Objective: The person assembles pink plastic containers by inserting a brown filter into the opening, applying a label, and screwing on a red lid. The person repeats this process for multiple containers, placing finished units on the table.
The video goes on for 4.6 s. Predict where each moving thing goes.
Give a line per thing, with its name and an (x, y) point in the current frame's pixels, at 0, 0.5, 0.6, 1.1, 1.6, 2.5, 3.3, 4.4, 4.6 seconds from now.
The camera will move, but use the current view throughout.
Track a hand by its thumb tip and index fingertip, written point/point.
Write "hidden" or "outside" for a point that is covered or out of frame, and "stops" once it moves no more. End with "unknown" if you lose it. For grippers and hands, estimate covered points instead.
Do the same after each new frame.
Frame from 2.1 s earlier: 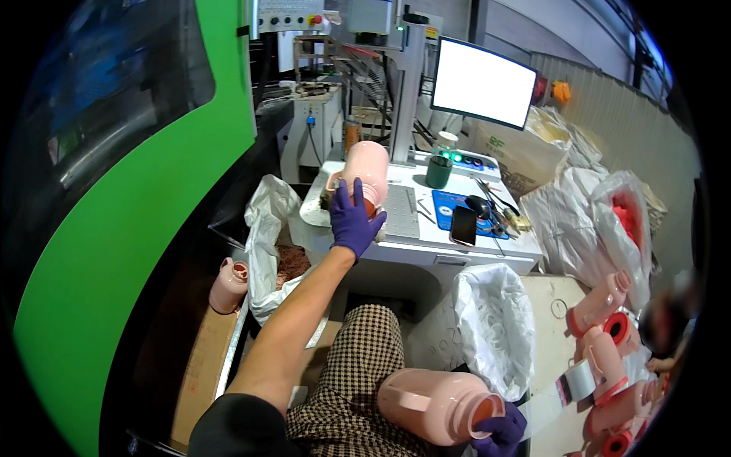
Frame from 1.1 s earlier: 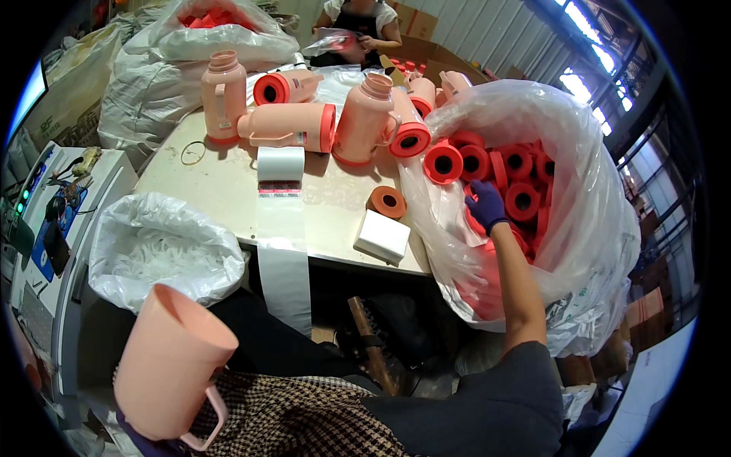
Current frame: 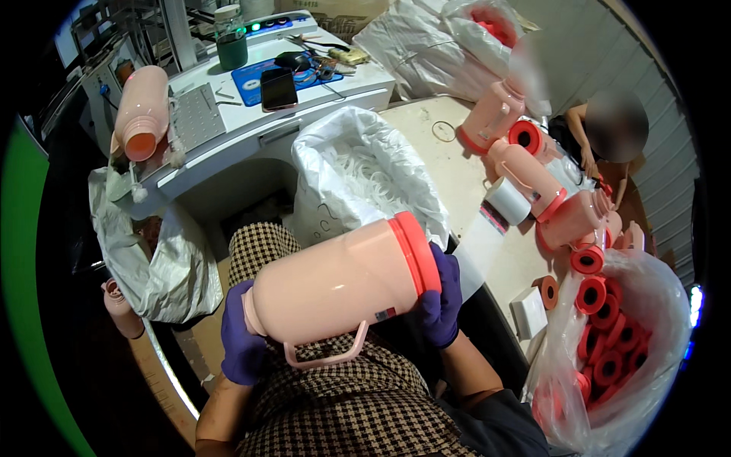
pink plastic container with handle: (333, 286) (345, 294) (344, 296) (344, 297) (350, 303) (637, 255) hidden hidden hidden
red screw-on lid: (417, 254) (433, 265) (432, 265) (428, 270) (439, 260) (597, 300) hidden hidden hidden
pink plastic container with handle: (122, 308) (122, 308) (122, 308) (122, 308) (122, 308) (122, 308) (113, 318) (172, 344) (219, 338)
small pink plastic scrap piece: hidden hidden hidden hidden hidden hidden (108, 297) (178, 355) (250, 350)
left hand: (267, 309)/(260, 285) (254, 309)/(248, 287) (249, 309)/(248, 289) (247, 312)/(250, 292) (243, 330)/(243, 303) (336, 308)/(350, 279) (139, 323)/(119, 321) (192, 346)/(162, 332) (273, 345)/(232, 328)
right hand: (426, 290)/(430, 245) (444, 299)/(433, 256) (444, 299)/(433, 256) (447, 280)/(418, 229) (450, 282)/(418, 237) (600, 290)/(621, 286) (562, 218)/(585, 207) (292, 357)/(272, 348) (269, 373)/(244, 354)

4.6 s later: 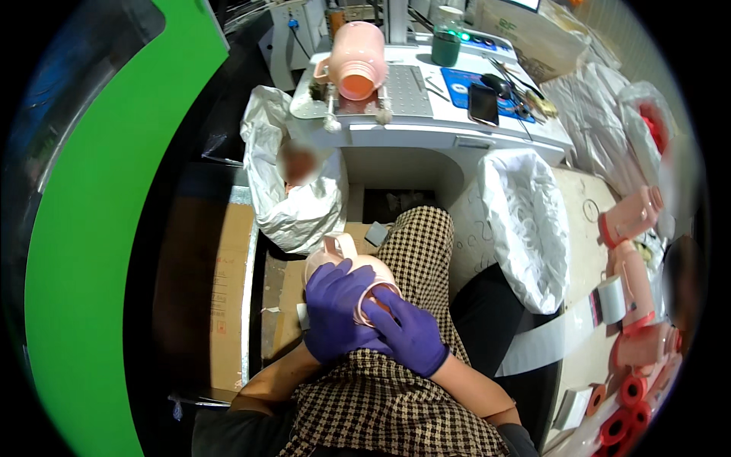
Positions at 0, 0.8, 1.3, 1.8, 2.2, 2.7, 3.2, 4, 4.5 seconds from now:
pink plastic container with handle: (348, 280) (396, 271) (319, 262) (299, 293) (341, 257) (343, 258) (343, 255) (336, 255) (347, 261)
small pink plastic scrap piece: (377, 304) (418, 320) (416, 390) (281, 161) hidden hidden hidden hidden hidden
translucent white ring: hidden hidden hidden hidden hidden hidden (395, 365) (382, 323) (411, 279)
left hand: (397, 311)/(374, 278) (417, 329)/(417, 294) (409, 303)/(416, 280) (350, 331)/(327, 293) (351, 304)/(335, 269) (340, 290)/(307, 243) (372, 287)/(347, 241) (377, 295)/(360, 249) (380, 298)/(357, 243)
right hand: (370, 334)/(366, 305) (414, 332)/(405, 329) (434, 371)/(436, 384) (304, 203)/(280, 170) (481, 214)/(480, 193) (526, 218)/(532, 217) (392, 380)/(408, 365) (382, 347)/(389, 337) (407, 304)/(403, 285)

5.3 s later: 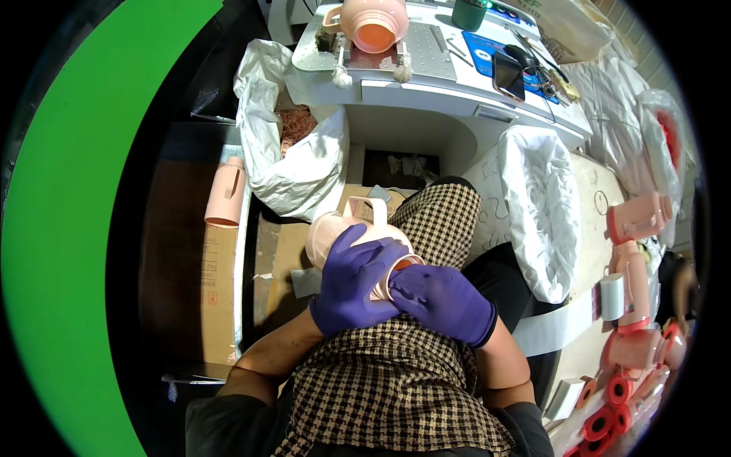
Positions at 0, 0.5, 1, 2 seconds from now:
pink plastic container with handle: (356, 246) (356, 249) (379, 245) (415, 259)
left hand: (399, 293)/(401, 250) (399, 301)/(398, 259) (386, 281)/(387, 258) (373, 319)/(395, 342)
right hand: (403, 299)/(393, 284) (401, 315)/(382, 286) (478, 316)/(484, 303) (572, 308)/(578, 307)

